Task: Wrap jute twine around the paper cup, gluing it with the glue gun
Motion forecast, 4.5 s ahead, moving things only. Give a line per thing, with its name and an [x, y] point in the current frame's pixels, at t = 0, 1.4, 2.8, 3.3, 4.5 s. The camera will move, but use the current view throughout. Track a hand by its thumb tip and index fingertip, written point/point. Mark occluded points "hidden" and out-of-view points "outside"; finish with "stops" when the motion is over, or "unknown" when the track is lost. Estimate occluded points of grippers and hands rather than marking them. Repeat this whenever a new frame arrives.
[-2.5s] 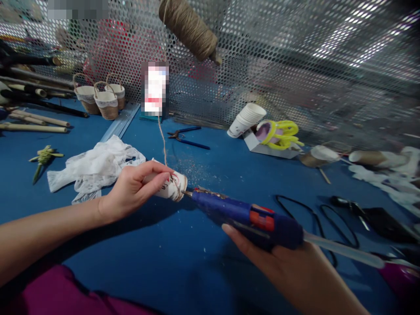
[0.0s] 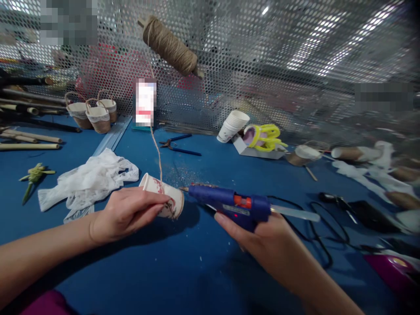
blue hot glue gun: [230, 206] hidden [221, 174] stops
jute twine strand: [160, 163] [195, 158] [178, 157] [169, 157] [170, 159]
left hand: [161, 203]/[170, 203] [162, 192]/[167, 188] [159, 196]/[165, 194] [157, 191]/[163, 188] [167, 196]/[172, 185]
right hand: [219, 220]/[221, 229] [188, 170]/[191, 168] [177, 179]/[180, 181] [176, 179]/[176, 178] [182, 205]/[183, 205]

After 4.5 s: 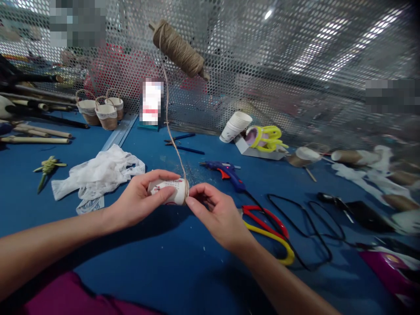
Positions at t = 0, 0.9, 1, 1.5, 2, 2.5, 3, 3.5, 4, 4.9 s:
white printed paper cup: [170, 190] [169, 196] [170, 196] [168, 196] [167, 196] [165, 197] [166, 196] [173, 194] [176, 199] [170, 189]
blue hot glue gun: [225, 171] [225, 171] [225, 171] [225, 171] [225, 171] [225, 171] [225, 171] [225, 171] [225, 171] [229, 161]
jute twine strand: [178, 155] [178, 162] [178, 162] [177, 163] [177, 163] [175, 163] [174, 161] [179, 154] [172, 154] [162, 152]
left hand: [175, 189]/[179, 180] [177, 188]/[178, 182] [177, 188]/[178, 182] [174, 185]/[175, 181] [174, 186]/[175, 181] [171, 182]/[173, 179] [171, 183]/[173, 178] [176, 195]/[184, 180] [175, 203]/[187, 192] [171, 180]/[178, 181]
right hand: [189, 198]/[189, 198] [186, 202]/[187, 203] [186, 202]/[186, 202] [186, 202]/[185, 202] [184, 206]/[184, 204] [185, 205]/[185, 202] [186, 205]/[185, 204] [187, 173]/[179, 172] [166, 165]/[160, 168] [231, 176]/[233, 168]

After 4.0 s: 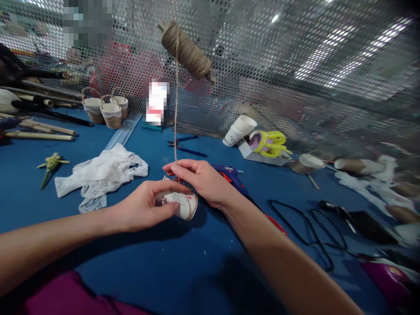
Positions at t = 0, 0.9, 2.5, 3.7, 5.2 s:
white printed paper cup: [179, 201] [173, 191] [170, 188] stops
blue hot glue gun: [228, 173] [232, 165] hidden [239, 216] [241, 219]
jute twine strand: [176, 156] [166, 153] stops
left hand: [178, 205]/[189, 194] [175, 182]/[181, 183] [173, 180]/[178, 182] stops
right hand: [170, 166]/[163, 169] [233, 180]/[236, 172] unknown

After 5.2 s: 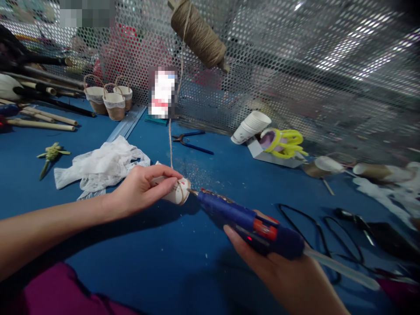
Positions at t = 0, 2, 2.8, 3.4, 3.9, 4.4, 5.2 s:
blue hot glue gun: [249, 225] [248, 231] [253, 220] [253, 221] [252, 222] [252, 227] [262, 176]
left hand: [174, 180]/[181, 181] [173, 180]/[180, 179] [175, 191]/[184, 189] [172, 183]/[181, 181] [174, 196]/[186, 195] [175, 188]/[182, 185] [171, 178]/[179, 176]

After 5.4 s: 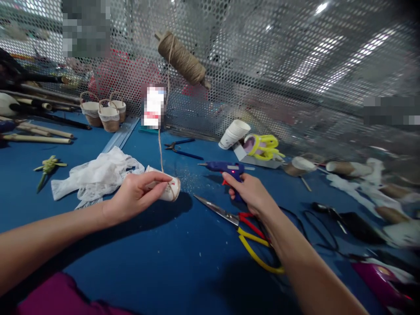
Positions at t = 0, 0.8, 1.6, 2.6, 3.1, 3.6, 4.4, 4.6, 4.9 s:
white printed paper cup: [164, 186] [170, 200] [170, 202] [170, 199] [168, 200] [168, 195] [170, 190] stops
jute twine strand: [161, 153] [180, 157] [194, 161] [187, 159] [184, 160] [181, 161] [185, 163] stops
left hand: [164, 184]/[171, 182] [169, 197]/[177, 191] [170, 196]/[176, 192] [167, 195]/[176, 193] [168, 191]/[174, 188] [167, 194]/[176, 190] [172, 205]/[180, 201] [173, 206]/[180, 201] [173, 210]/[181, 195]
right hand: [222, 171]/[230, 183] [171, 179]/[172, 182] [184, 177]/[187, 177] [178, 182]/[181, 182] [177, 182]/[179, 182] [180, 176]/[182, 178] [186, 200]/[189, 198] stops

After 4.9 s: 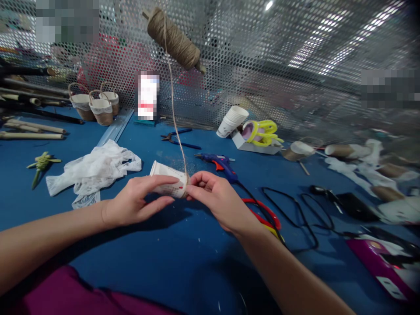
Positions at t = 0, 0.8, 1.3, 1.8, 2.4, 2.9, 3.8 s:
white printed paper cup: [169, 180] [168, 187] [178, 214] [177, 217] [174, 206] [173, 203] [165, 187]
blue hot glue gun: [221, 163] [221, 163] [221, 163] [221, 163] [221, 163] [221, 163] [239, 179]
jute twine strand: [182, 152] [178, 148] [168, 160] [166, 161] [160, 160] [154, 156] [148, 151]
spool of jute twine: [174, 39] [174, 39] [178, 24] [174, 40] stops
left hand: [170, 199]/[178, 183] [168, 187]/[176, 178] [176, 210]/[186, 204] [178, 215]/[189, 206] [174, 203]/[188, 197] [175, 200]/[184, 196] [168, 177]/[171, 181]
right hand: [185, 187]/[188, 188] [182, 140]/[180, 149] [174, 182]/[163, 187] [172, 173]/[166, 169] [191, 171]/[178, 180] [193, 160]/[183, 166] [220, 194]/[220, 198]

